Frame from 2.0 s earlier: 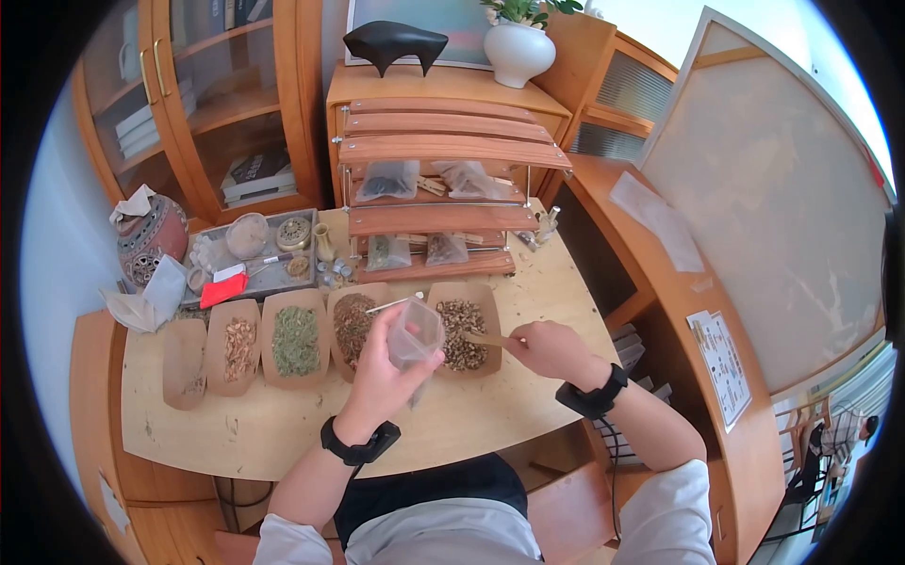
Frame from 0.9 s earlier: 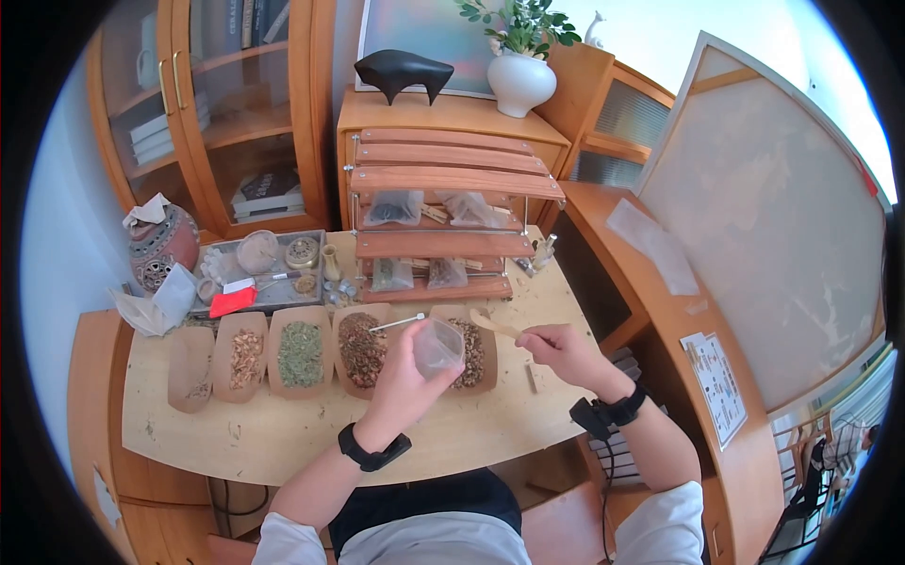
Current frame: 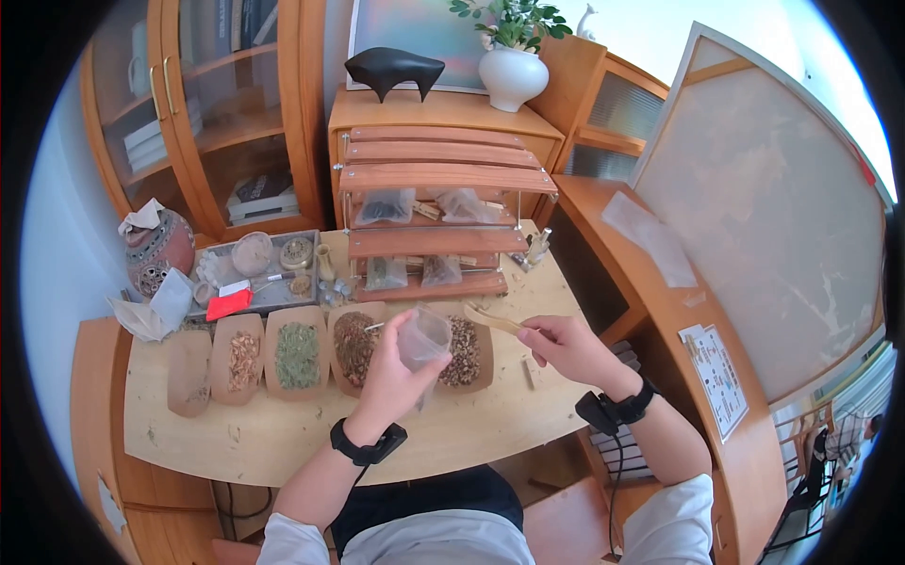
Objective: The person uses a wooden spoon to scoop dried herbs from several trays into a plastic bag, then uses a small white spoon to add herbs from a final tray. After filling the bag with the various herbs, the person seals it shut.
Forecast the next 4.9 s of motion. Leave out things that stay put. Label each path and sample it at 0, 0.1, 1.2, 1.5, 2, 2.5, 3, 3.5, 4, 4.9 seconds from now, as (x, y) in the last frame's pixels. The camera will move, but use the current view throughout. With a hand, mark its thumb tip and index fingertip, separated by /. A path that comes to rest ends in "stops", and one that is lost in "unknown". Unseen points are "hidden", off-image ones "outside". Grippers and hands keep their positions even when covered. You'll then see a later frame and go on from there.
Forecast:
translucent plastic bag: (423, 343) (415, 342) (405, 341) (408, 344) (415, 349) (410, 343) (388, 378) (303, 425) (338, 430) (410, 450)
wooden tong-like spoon: (496, 322) (495, 339) (471, 351) (469, 346) (454, 331) (508, 326) (465, 351) (304, 352) (307, 362) (307, 362)
left hand: (446, 361)/(411, 315) (438, 357)/(403, 313) (427, 353)/(395, 313) (427, 355)/(398, 314) (439, 367)/(408, 320) (430, 358)/(400, 314) (414, 403)/(374, 342) (329, 438)/(281, 394) (365, 446)/(313, 400) (417, 473)/(407, 461)
right hand: (523, 339)/(521, 341) (517, 343)/(519, 345) (483, 355)/(492, 356) (488, 353)/(494, 353) (485, 346)/(489, 340) (529, 347)/(532, 343) (487, 372)/(485, 360) (315, 367)/(326, 368) (356, 427)/(351, 403) (423, 425)/(405, 402)

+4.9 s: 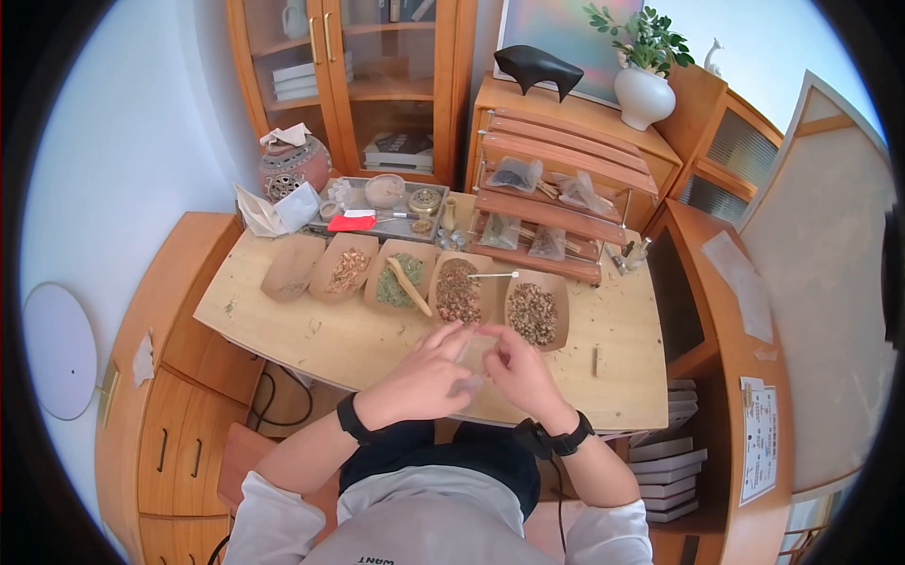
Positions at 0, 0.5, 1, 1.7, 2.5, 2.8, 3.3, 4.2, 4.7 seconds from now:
translucent plastic bag: (471, 374) (468, 383) (452, 355) (429, 338) (475, 339) (509, 348) (510, 335) (506, 336) (487, 303)
small white spoon: (493, 275) (493, 275) (493, 275) (491, 274) (554, 286) (558, 301) (542, 303) (569, 305) (548, 315)
left hand: (468, 395)/(464, 383) (452, 384)/(450, 374) (417, 346)/(439, 341) (400, 327)/(429, 321) (445, 329)/(471, 328) (483, 339)/(506, 341) (485, 331)/(508, 327) (477, 328)/(497, 322) (453, 297)/(461, 294)
right hand: (491, 356)/(483, 332) (488, 369)/(485, 345) (470, 346)/(463, 309) (511, 277)/(522, 267) (578, 290)/(579, 289) (573, 301)/(572, 301) (559, 312)/(556, 305) (593, 304)/(590, 311) (573, 313)/(568, 325)

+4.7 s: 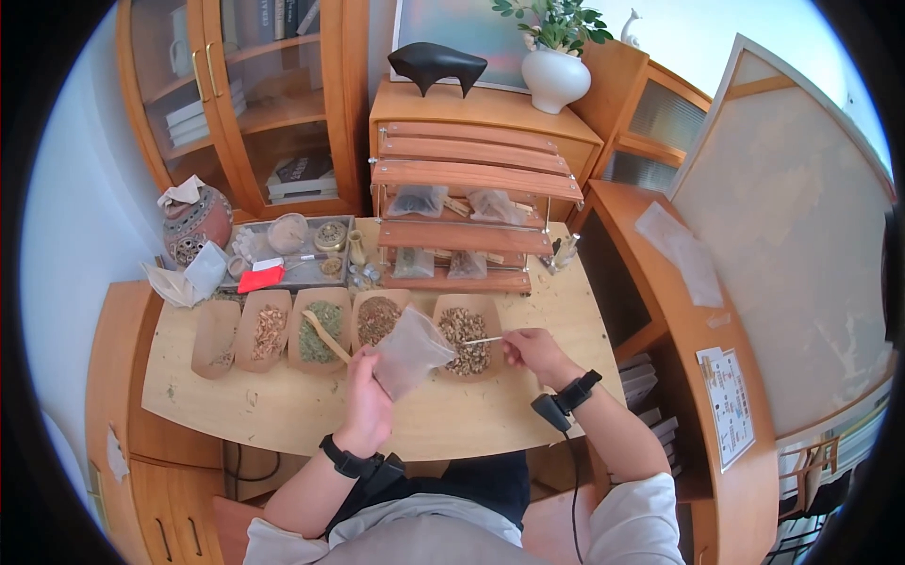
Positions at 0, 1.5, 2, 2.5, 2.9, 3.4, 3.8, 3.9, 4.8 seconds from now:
translucent plastic bag: (412, 352) (416, 346) (419, 348) (431, 340) (424, 340) (416, 342) stops
small white spoon: (481, 340) (496, 337) (483, 338) (491, 307) (509, 317) (479, 340) (489, 324) (500, 310) (485, 321)
left hand: (375, 354)/(383, 346) (383, 353)/(384, 344) (383, 355)/(390, 344) (399, 346)/(402, 336) (393, 347)/(398, 339) (386, 349)/(389, 340) stops
right hand: (506, 334)/(503, 347) (526, 328)/(522, 336) (512, 331)/(508, 344) (528, 298)/(523, 310) (541, 307)/(535, 316) (503, 332)/(503, 346) (523, 321)/(517, 330) (534, 307)/(528, 317) (510, 313)/(505, 320)

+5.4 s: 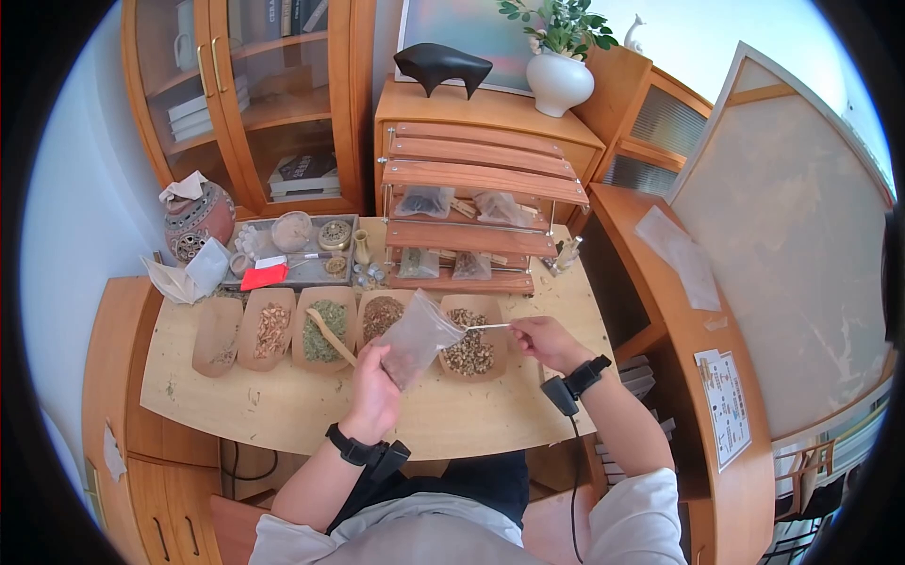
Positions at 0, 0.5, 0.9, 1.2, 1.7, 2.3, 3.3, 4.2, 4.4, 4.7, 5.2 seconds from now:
small white spoon: (485, 326) (489, 303) (512, 312) (489, 335) (486, 331) (485, 311) (472, 337) (482, 334) (483, 332) (500, 313) (494, 309)
left hand: (387, 346)/(388, 336) (403, 343)/(406, 335) (393, 346)/(394, 338) (387, 346)/(401, 335) (387, 346)/(388, 336) (403, 343)/(405, 334) (383, 342)/(389, 333) (380, 343)/(388, 333) (382, 344)/(387, 333) (384, 344)/(395, 332) (395, 346)/(397, 337)
right hand: (515, 323)/(511, 332) (529, 294)/(524, 307) (542, 308)/(536, 315) (514, 328)/(511, 342) (514, 327)/(507, 336) (528, 301)/(520, 313) (501, 339)/(498, 335) (508, 331)/(504, 340) (510, 330)/(504, 338) (532, 310)/(526, 319) (535, 306)/(524, 313)

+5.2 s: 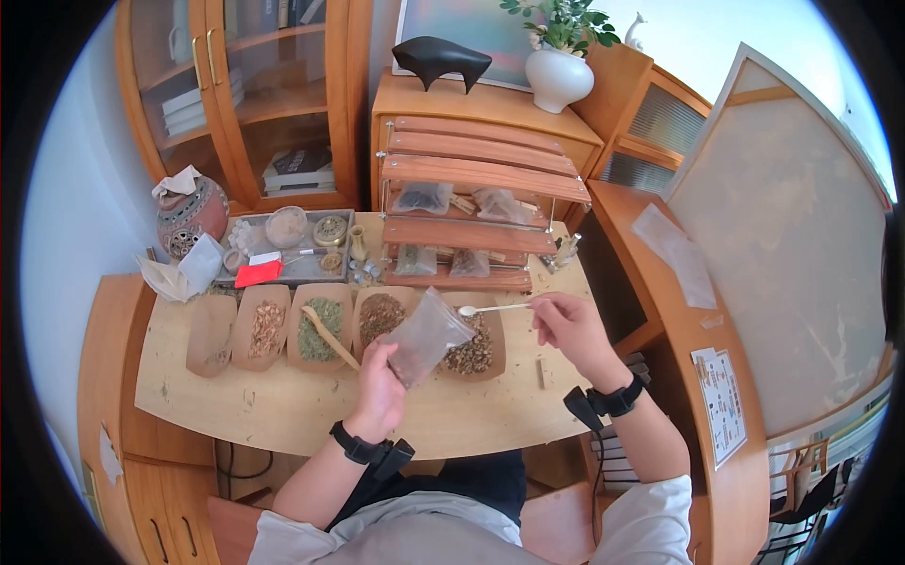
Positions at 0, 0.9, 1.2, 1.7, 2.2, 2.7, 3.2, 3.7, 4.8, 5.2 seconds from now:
small white spoon: (495, 308) (482, 340) (493, 326) (493, 310) (492, 345) (484, 341) (488, 311) (495, 324) (488, 308) (513, 319)
left hand: (394, 345)/(395, 336) (381, 344)/(389, 332) (382, 343)/(394, 330) (395, 344)/(398, 334) (392, 345)/(392, 335) (384, 345)/(384, 334) (396, 346)/(396, 335) (383, 346)/(395, 333) (398, 345)/(401, 334) (392, 326)/(410, 317)
right hand: (537, 305)/(526, 312) (510, 335)/(504, 345) (525, 323)/(517, 331) (536, 304)/(526, 314) (518, 338)/(515, 351) (515, 337)/(512, 346) (527, 303)/(519, 315) (524, 317)/(518, 325) (526, 301)/(518, 310) (553, 320)/(541, 326)

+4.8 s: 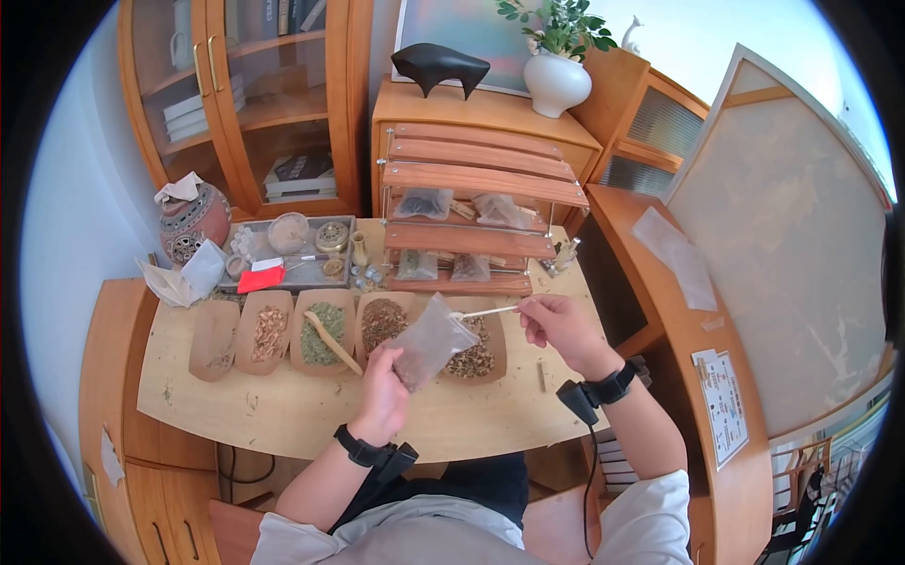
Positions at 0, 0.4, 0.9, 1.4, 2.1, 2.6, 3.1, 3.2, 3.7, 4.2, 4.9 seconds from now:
translucent plastic bag: (431, 342) (429, 325) (437, 310) (427, 316) (432, 323) (415, 313) (410, 303) (405, 301) (404, 301) (406, 300) hidden
small white spoon: (488, 312) (514, 322) (501, 354) (484, 347) (491, 304) (505, 283) (482, 268) (484, 271) (463, 321) (464, 319) (464, 330)
left hand: (399, 349)/(402, 338) (394, 330)/(411, 321) (403, 318)/(416, 306) (391, 326)/(402, 310) (398, 329)/(404, 316) (381, 321)/(394, 308) (377, 316)/(388, 300) stops
right hand: (526, 304)/(518, 314) (553, 324)/(541, 329) (530, 351)/(523, 359) (513, 346)/(505, 355) (528, 305)/(520, 313) (544, 278)/(536, 286) (518, 250)/(512, 260) (516, 253)/(513, 262) (478, 308)/(474, 307) (480, 303)/(478, 302) (473, 310)/(471, 309)

